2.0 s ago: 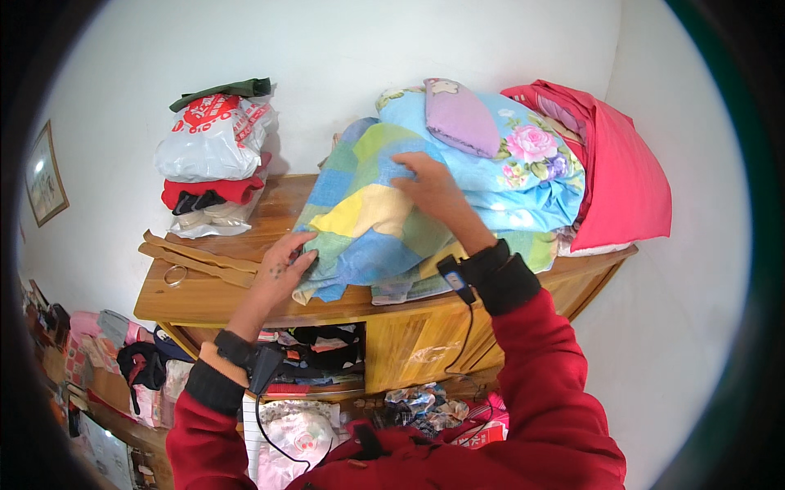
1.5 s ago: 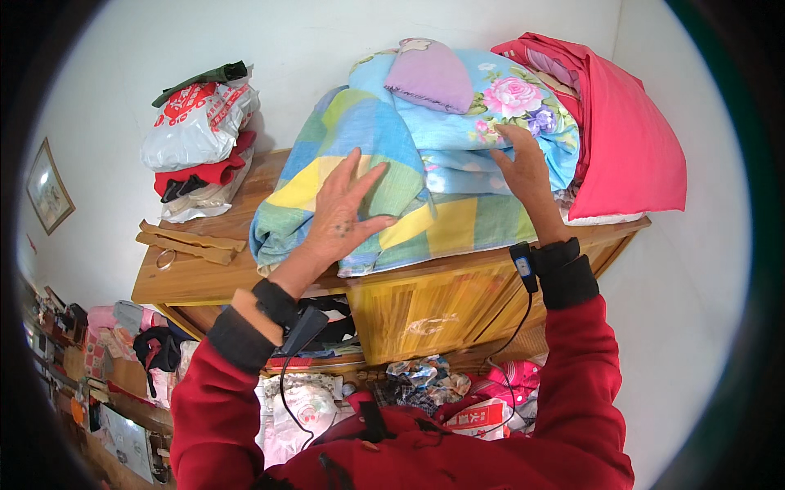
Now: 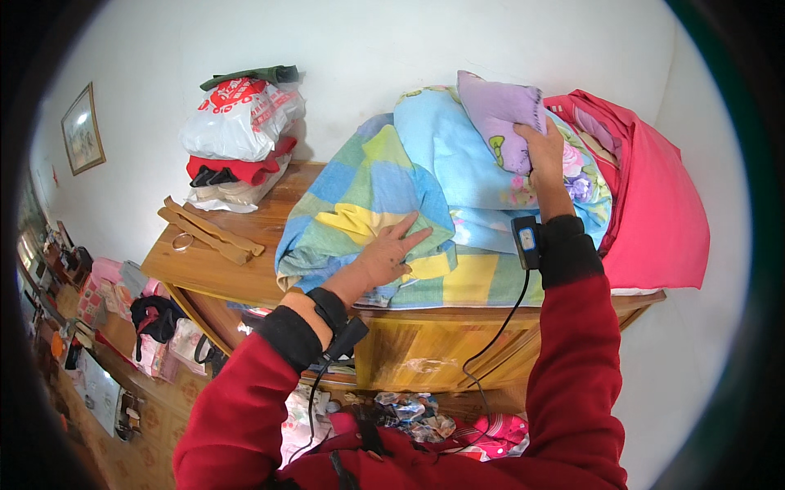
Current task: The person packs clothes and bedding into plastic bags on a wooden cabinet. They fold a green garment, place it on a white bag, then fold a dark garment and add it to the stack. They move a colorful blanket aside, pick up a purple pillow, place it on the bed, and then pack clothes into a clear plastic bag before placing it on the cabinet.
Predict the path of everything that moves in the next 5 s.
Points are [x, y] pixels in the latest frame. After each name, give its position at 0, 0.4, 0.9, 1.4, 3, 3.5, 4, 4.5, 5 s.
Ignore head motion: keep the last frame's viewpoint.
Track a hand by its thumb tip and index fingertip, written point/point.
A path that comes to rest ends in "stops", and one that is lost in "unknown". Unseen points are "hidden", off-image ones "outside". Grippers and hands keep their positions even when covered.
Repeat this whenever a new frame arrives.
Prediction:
purple Hello Kitty pillow: [500, 119] [540, 153] [527, 207] [509, 228] [181, 487] outside outside hidden hidden
left hand: [405, 272]/[431, 230] [408, 273]/[428, 229] [479, 203]/[484, 222] [496, 202]/[496, 203] [171, 486]/[161, 464] outside unknown
right hand: [518, 126]/[524, 114] [559, 180]/[551, 169] [536, 252]/[525, 235] [554, 290]/[544, 261] [199, 477]/[178, 450] outside unknown

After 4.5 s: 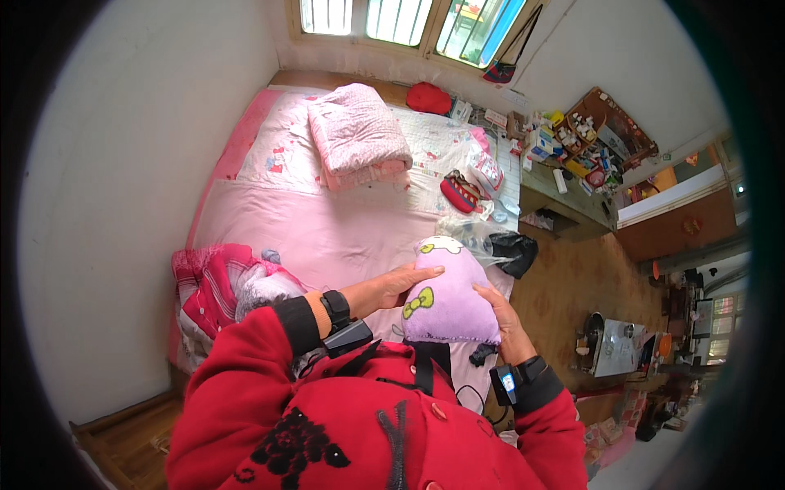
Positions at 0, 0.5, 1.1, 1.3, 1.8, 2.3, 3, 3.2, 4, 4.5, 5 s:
purple Hello Kitty pillow: [448, 294] [459, 196] [449, 147] [436, 129] [411, 102] [389, 98] [387, 100] [389, 100] [388, 108] [390, 118] [399, 115]
left hand: [442, 270]/[448, 271] [445, 179]/[448, 181] [430, 133]/[435, 140] [419, 116]/[423, 123] [385, 83]/[391, 92] [374, 82]/[379, 93] [378, 82]/[376, 87] [379, 82]/[377, 87] [371, 108]/[365, 114] [382, 111]/[367, 115] [395, 108]/[380, 109]
right hand: [474, 286]/[464, 274] [479, 180]/[466, 176] [474, 131]/[454, 142] [458, 113]/[439, 124] [424, 102]/[412, 105] [402, 95]/[401, 98] [410, 96]/[392, 105] [407, 96]/[394, 103] [400, 111]/[400, 113] [414, 121]/[403, 129] [417, 118]/[408, 124]

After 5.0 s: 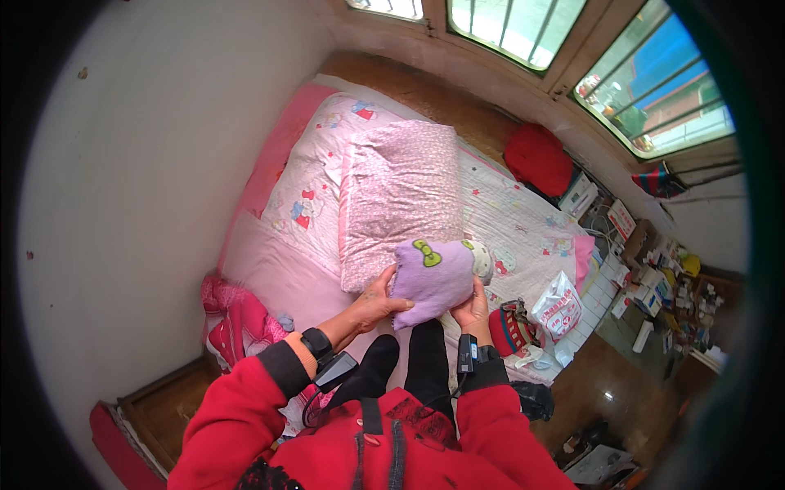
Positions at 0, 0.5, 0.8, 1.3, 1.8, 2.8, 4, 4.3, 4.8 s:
purple Hello Kitty pillow: [438, 277] [426, 264] [426, 267] [440, 263] [448, 243] [442, 288] [434, 292] [434, 291] [427, 293]
white plastic bag with red print: [557, 306] [557, 306] [557, 306] [557, 306] [557, 306] [557, 306] [560, 312] [564, 318] [570, 343]
left hand: [412, 305]/[404, 265] [392, 296]/[387, 257] [388, 299]/[389, 255] [398, 292]/[402, 251] [406, 237]/[412, 233] [438, 278]/[436, 270] [430, 287]/[425, 280] [432, 285]/[427, 278] [432, 275]/[428, 270]
right hand: [473, 274]/[460, 269] [455, 272]/[447, 263] [469, 271]/[452, 260] [474, 269]/[462, 258] [472, 256]/[472, 243] [484, 287]/[487, 283] [575, 318]/[574, 318] [582, 327]/[581, 326] [588, 366]/[588, 363]

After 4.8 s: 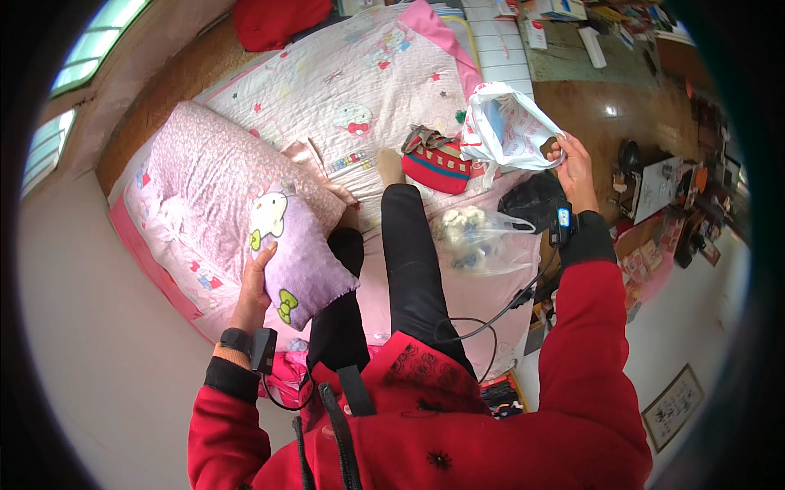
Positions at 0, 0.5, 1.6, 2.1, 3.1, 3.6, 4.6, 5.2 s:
purple Hello Kitty pillow: [296, 260] [287, 278] [368, 284] [359, 277] [373, 238] [350, 252] [343, 253] [332, 259]
white plastic bag with red print: [509, 127] [555, 251] [515, 305] [513, 271] [517, 254] [511, 249] [508, 244] [511, 254]
left hand: [274, 248]/[278, 238] [269, 266]/[274, 255] [372, 273]/[365, 259] [360, 267]/[353, 256] [371, 243]/[365, 225] [348, 254]/[341, 238] [341, 254]/[335, 239] [330, 257]/[322, 242]
right hand: [559, 137]/[556, 132] [585, 275]/[584, 267] [529, 326]/[534, 324] [530, 274]/[523, 271] [507, 236]/[517, 231] [521, 241]/[523, 235] [514, 245]/[517, 240] [509, 261]/[515, 251]

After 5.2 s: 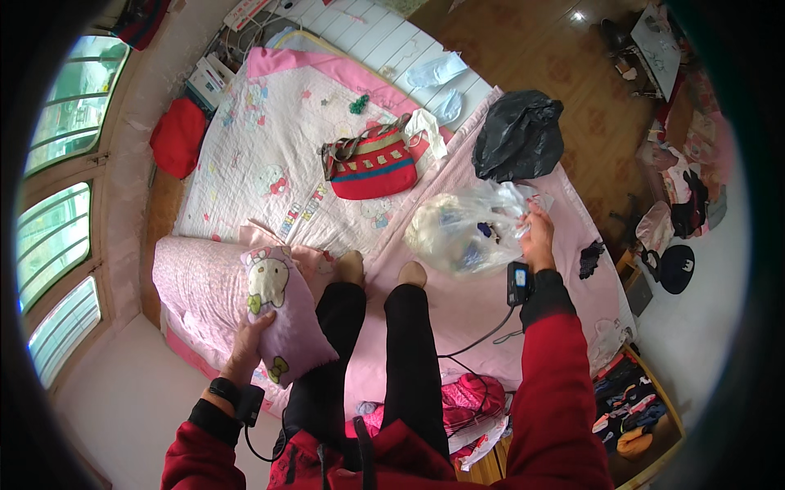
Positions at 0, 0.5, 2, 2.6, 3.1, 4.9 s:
purple Hello Kitty pillow: [282, 316] [257, 342] [255, 301] [541, 215] [666, 329] [672, 460]
white plastic bag with red print: [520, 211] [541, 258] [520, 477] outside outside outside
clear plastic bag of clothes: [464, 230] [478, 258] [548, 444] [529, 476] outside [533, 476]
left hand: [272, 316]/[270, 303] [240, 335]/[246, 319] [182, 307]/[229, 272] [615, 191]/[585, 170] [694, 317]/[684, 302] [684, 451]/[687, 443]
right hand: [525, 220]/[527, 204] [529, 291]/[534, 272] [564, 482]/[569, 472] outside outside outside

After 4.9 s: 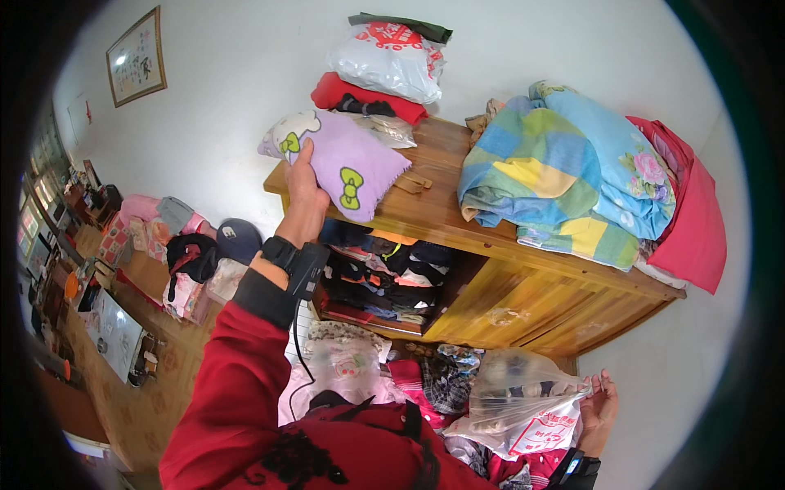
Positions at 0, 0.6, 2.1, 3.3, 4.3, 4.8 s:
purple Hello Kitty pillow: [339, 162] [340, 144] [358, 149] stops
white plastic bag with red print: [543, 429] [543, 444] [568, 364] [529, 333] [518, 294] [517, 296]
clear plastic bag of clothes: [513, 394] [518, 406] [510, 338] [453, 343] [435, 320] [442, 304]
left hand: [311, 141]/[306, 140] [340, 140]/[326, 145] [495, 328]/[519, 292] [511, 283]/[512, 296] [489, 271]/[485, 256] [483, 231]/[482, 243]
right hand: [606, 381]/[604, 373] [605, 399]/[605, 393] [633, 306]/[628, 296] [580, 281]/[577, 270] [566, 221]/[557, 208] [572, 256]/[571, 246]

